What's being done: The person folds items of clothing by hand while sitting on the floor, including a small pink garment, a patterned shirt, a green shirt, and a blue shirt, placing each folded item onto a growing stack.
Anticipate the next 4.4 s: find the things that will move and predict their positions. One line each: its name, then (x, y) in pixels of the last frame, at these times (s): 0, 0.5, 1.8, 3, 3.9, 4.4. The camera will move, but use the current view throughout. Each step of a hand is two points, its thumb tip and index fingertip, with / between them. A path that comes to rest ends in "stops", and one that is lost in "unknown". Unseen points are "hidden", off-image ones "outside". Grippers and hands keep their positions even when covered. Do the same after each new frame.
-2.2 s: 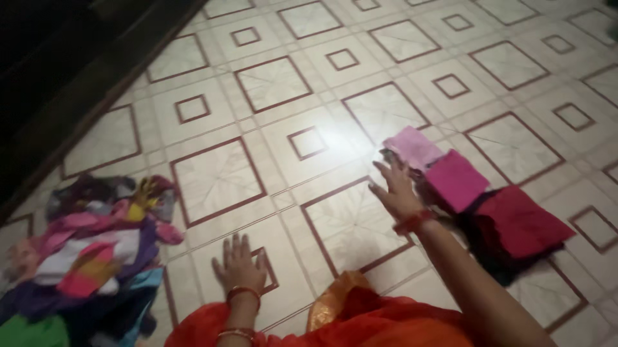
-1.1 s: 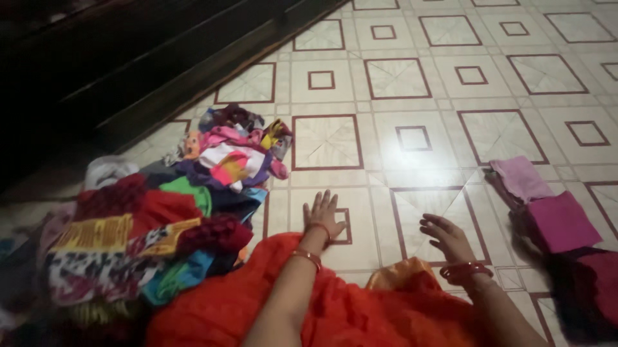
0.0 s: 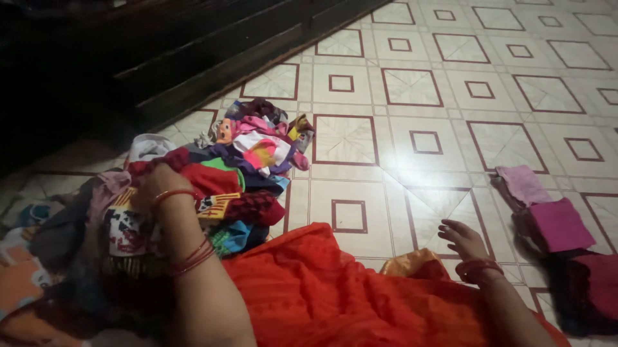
maroon, yellow and white patterned garment: (135, 220) (272, 207) (446, 218) (394, 213) stops
left hand: (177, 172)/(168, 168) (377, 173)/(387, 162) (379, 221)/(385, 215) (372, 200)/(380, 175) (361, 203)/(370, 178) (368, 198)/(379, 172)
right hand: (446, 229)/(443, 222) (399, 253)/(391, 230) (503, 220)/(471, 200) outside outside (589, 340)/(604, 344)

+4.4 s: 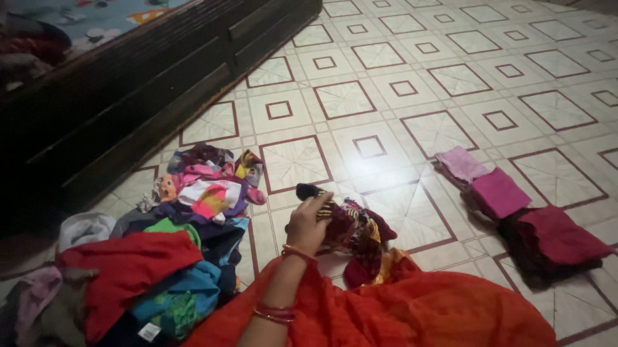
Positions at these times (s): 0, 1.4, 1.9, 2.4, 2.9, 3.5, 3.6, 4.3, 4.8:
maroon, yellow and white patterned garment: (353, 226) (330, 224) (345, 226) (334, 229) (328, 233) (337, 227) (339, 224) (324, 219) (317, 220)
left hand: (329, 219)/(332, 192) (263, 142)/(238, 128) (268, 200)/(253, 185) (270, 225)/(261, 216) (265, 215)/(262, 209) (333, 244)/(328, 220) (339, 245)/(334, 220) (328, 212)/(322, 208) (356, 247)/(345, 212)
right hand: (550, 291)/(562, 289) (396, 264)/(366, 248) (426, 231)/(411, 211) (395, 235)/(401, 238) (391, 248)/(396, 249) (393, 221)/(399, 221) (394, 217)/(401, 215) (362, 229)/(360, 221) (368, 231)/(366, 224)

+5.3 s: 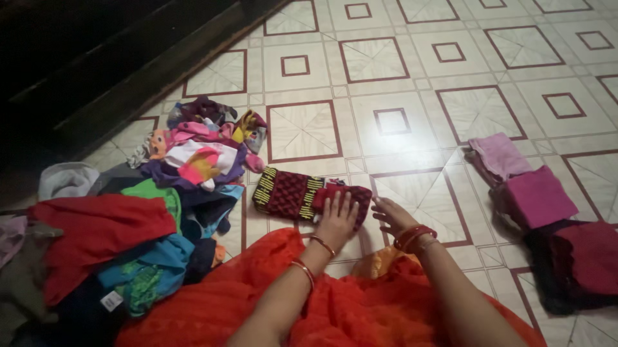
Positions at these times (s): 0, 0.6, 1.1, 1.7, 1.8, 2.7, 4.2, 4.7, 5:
maroon, yellow and white patterned garment: (314, 198) (366, 217) (344, 233) (344, 229) (342, 225) (337, 235) (617, 319) (608, 327) outside
left hand: (357, 227)/(355, 200) (345, 214)/(350, 206) (330, 215)/(312, 202) (350, 231)/(338, 204) (352, 234)/(340, 206) (324, 221)/(309, 207) (332, 227)/(329, 203) stops
right hand: (376, 200)/(376, 201) (409, 181)/(377, 184) (358, 223)/(357, 207) (349, 239)/(343, 207) (349, 242)/(346, 209) (349, 230)/(357, 215) outside outside (591, 304)/outside

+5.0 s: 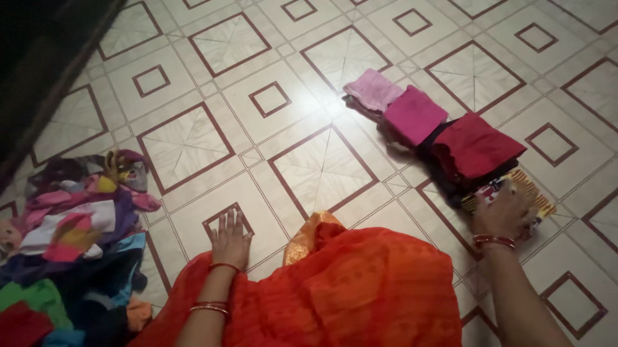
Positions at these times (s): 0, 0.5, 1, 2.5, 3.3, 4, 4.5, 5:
maroon, yellow and white patterned garment: (507, 200) (520, 203) hidden hidden (466, 238) stops
small olive green garment: outside outside outside outside (230, 274) (226, 246) (253, 220) (254, 221)
left hand: (251, 233)/(238, 212) (249, 241)/(238, 219) (255, 243)/(244, 219) outside (188, 270)/(201, 258) (145, 232)/(148, 217) (236, 253)/(236, 243) (228, 244)/(228, 238)
right hand: (483, 193)/(513, 182) (464, 195)/(466, 170) (293, 203)/(288, 175) (286, 215)/(283, 203) (263, 253)/(255, 214) (281, 205)/(281, 195) (285, 252)/(268, 236) (297, 249)/(279, 235)

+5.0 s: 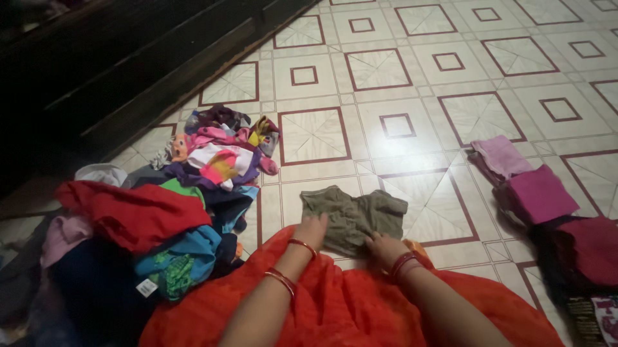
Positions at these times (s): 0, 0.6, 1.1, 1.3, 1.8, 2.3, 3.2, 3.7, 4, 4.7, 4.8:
small olive green garment: (352, 218) (350, 221) (349, 218) (336, 221) (347, 225) (382, 214) (378, 245) (362, 226) (367, 222) (370, 237) (374, 244)
left hand: (321, 227)/(322, 223) (308, 199)/(311, 197) (309, 203)/(312, 195) (299, 188)/(300, 181) (307, 188)/(314, 185) (368, 225)/(370, 216) (361, 250)/(368, 234) (353, 220)/(358, 210) (348, 223)/(353, 205) (335, 199)/(351, 198) (353, 216)/(360, 208)
right hand: (380, 261)/(367, 241) (392, 222)/(392, 214) (387, 229)/(383, 222) (372, 252)/(359, 236) (375, 258)/(359, 214) (376, 230)/(397, 190) (413, 218)/(391, 188) (386, 222)/(368, 207) (385, 227)/(378, 210) (394, 223)/(391, 220) (392, 221)/(388, 214)

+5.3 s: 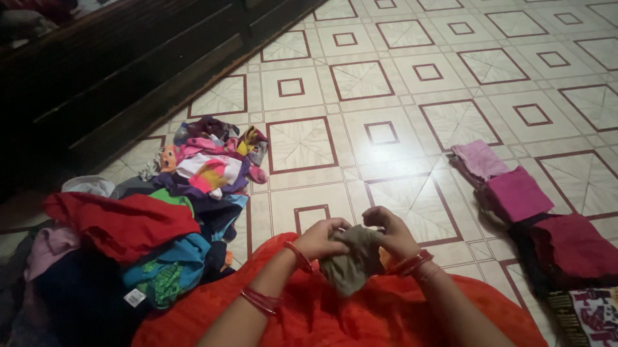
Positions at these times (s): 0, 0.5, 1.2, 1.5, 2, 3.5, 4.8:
small olive green garment: (352, 257) (350, 233) (354, 233) (353, 229) (350, 228) (355, 232) (517, 159)
left hand: (349, 252)/(355, 234) (343, 234)/(349, 217) (335, 215)/(337, 215) (321, 211)/(340, 222) (328, 210)/(323, 185) (335, 214)/(338, 210) (373, 225)/(372, 204)
right hand: (366, 234)/(365, 219) (375, 216)/(370, 213) (372, 219)/(368, 217) (379, 214)/(374, 214) (379, 214)/(379, 206) (377, 231)/(358, 224) (522, 163)/(505, 162)

